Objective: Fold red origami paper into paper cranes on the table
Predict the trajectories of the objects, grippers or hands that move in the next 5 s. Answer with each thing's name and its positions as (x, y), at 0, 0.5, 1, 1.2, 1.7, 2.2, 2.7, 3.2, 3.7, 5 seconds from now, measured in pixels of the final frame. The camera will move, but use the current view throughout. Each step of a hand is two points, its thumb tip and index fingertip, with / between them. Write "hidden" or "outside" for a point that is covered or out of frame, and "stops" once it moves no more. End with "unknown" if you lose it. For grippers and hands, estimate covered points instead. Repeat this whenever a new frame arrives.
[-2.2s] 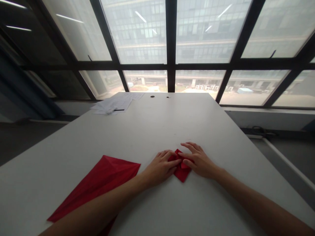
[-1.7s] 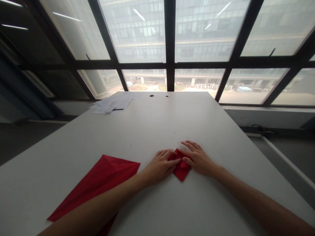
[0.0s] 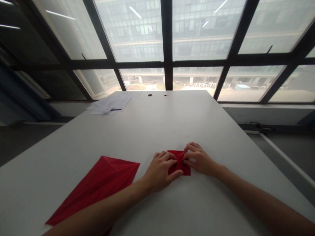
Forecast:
left hand: (182, 171)/(180, 165) (174, 166)/(176, 165) (174, 166)/(175, 165) (174, 166)/(175, 166) (173, 165)/(178, 160) (176, 166)/(184, 162) (177, 166)/(184, 163) (177, 166)/(184, 163) (178, 167)/(184, 163) (170, 155)/(175, 152)
right hand: (185, 161)/(184, 162) (186, 156)/(187, 157) (187, 153)/(187, 154) (189, 149)/(188, 150) (187, 155)/(187, 156) (187, 154)/(188, 155) (188, 152)/(187, 150) (185, 154)/(183, 145) (190, 149)/(186, 147) (187, 163)/(181, 164)

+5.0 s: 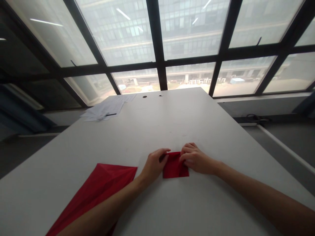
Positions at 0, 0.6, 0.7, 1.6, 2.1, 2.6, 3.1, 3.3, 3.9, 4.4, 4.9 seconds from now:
small folded red origami paper: (175, 165) (173, 159) (173, 159) (170, 163) (170, 164) (171, 159) (173, 158) stops
left hand: (168, 156)/(172, 152) (172, 164)/(176, 155) (172, 165)/(176, 155) (164, 155)/(165, 150) (164, 157)/(164, 144) (164, 154)/(166, 147) (166, 157)/(171, 153) (168, 159)/(172, 153) (172, 163)/(174, 164) (170, 160)/(172, 161) (168, 157)/(168, 159)
right hand: (185, 162)/(179, 164) (181, 164)/(173, 162) (181, 162)/(172, 158) (178, 173)/(178, 167) (179, 176)/(174, 169) (179, 166)/(176, 164) (181, 159)/(177, 158) (181, 158)/(176, 155) (183, 154)/(179, 151) (186, 148)/(181, 147) (182, 160)/(178, 159)

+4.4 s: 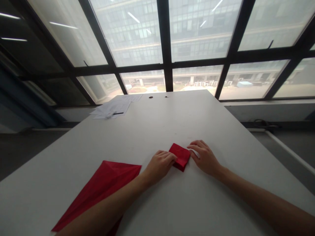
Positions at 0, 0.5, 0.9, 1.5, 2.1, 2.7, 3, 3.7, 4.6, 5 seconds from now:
small folded red origami paper: (180, 157) (178, 157) (177, 159) (177, 160) (177, 165) (178, 163) (178, 162) (183, 157) (185, 156) (187, 157)
left hand: (175, 161)/(177, 162) (173, 158)/(173, 161) (169, 152)/(169, 154) (168, 149)/(168, 153) (170, 151)/(170, 153) (173, 157)/(175, 154) (169, 150)/(173, 146) (179, 165)/(184, 167) (181, 167)/(181, 168) (182, 173)/(183, 167)
right hand: (191, 151)/(186, 149) (187, 162)/(184, 161) (187, 159)/(182, 158) (188, 153)/(185, 157) (185, 160)/(184, 158) (186, 156)/(185, 159) (188, 154)/(187, 158) (190, 150)/(190, 151) (191, 151)/(188, 149) (192, 149)/(189, 147)

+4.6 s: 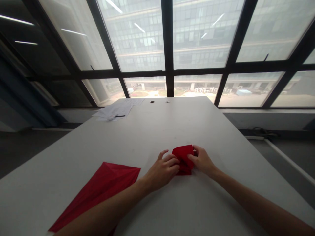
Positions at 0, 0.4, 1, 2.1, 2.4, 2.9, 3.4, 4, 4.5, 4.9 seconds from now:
small folded red origami paper: (184, 160) (186, 161) (185, 160) (181, 160) (181, 158) (177, 159) (178, 161) (178, 156) stops
left hand: (179, 171)/(180, 172) (180, 177)/(181, 171) (182, 177)/(185, 167) (176, 168)/(180, 165) (181, 171)/(180, 171) (178, 166)/(177, 173) (177, 165)/(180, 162) (180, 172)/(183, 168) (181, 176)/(184, 168) (182, 180)/(184, 166)
right hand: (189, 155)/(187, 153) (190, 153)/(188, 152) (191, 153)/(188, 153) (190, 160)/(190, 162) (188, 159)/(187, 161) (186, 158)/(184, 161) (187, 156)/(186, 159) (188, 155)/(185, 145) (191, 148)/(190, 141) (189, 152)/(189, 141)

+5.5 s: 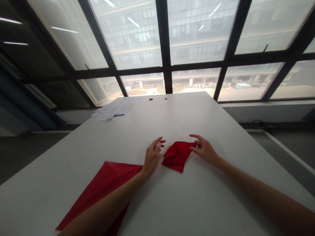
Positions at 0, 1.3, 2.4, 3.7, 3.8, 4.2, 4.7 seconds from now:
small folded red origami paper: (177, 155) (173, 169) (172, 173) (173, 179) (174, 178) (180, 167) (181, 168)
left hand: (160, 142)/(164, 138) (168, 158)/(172, 156) (177, 157)/(179, 157) (181, 159)/(183, 159) (179, 156)/(182, 158) (183, 173)/(188, 157) (181, 172)/(188, 158)
right hand: (191, 148)/(190, 136) (186, 160)/(180, 146) (186, 160)/(180, 144) (187, 156)/(179, 146) (187, 154)/(181, 144) (192, 150)/(187, 142) (184, 165)/(180, 152)

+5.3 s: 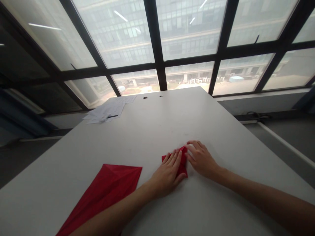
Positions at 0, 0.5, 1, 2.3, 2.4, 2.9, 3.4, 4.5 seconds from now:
small folded red origami paper: (179, 162) (182, 160) (181, 162) (183, 150) (182, 149) (183, 149) (183, 149) (181, 155)
left hand: (184, 173)/(184, 153) (176, 162)/(181, 158) (180, 169)/(183, 151) (185, 173)/(184, 154) (185, 174)/(185, 154) (182, 170)/(186, 157) (181, 168)/(186, 161) (183, 172)/(183, 154)
right hand: (188, 152)/(184, 145) (188, 151)/(186, 147) (184, 168)/(179, 150) (186, 166)/(182, 152) (184, 170)/(182, 154) (183, 171)/(182, 154) (183, 170)/(182, 154) (184, 156)/(179, 147)

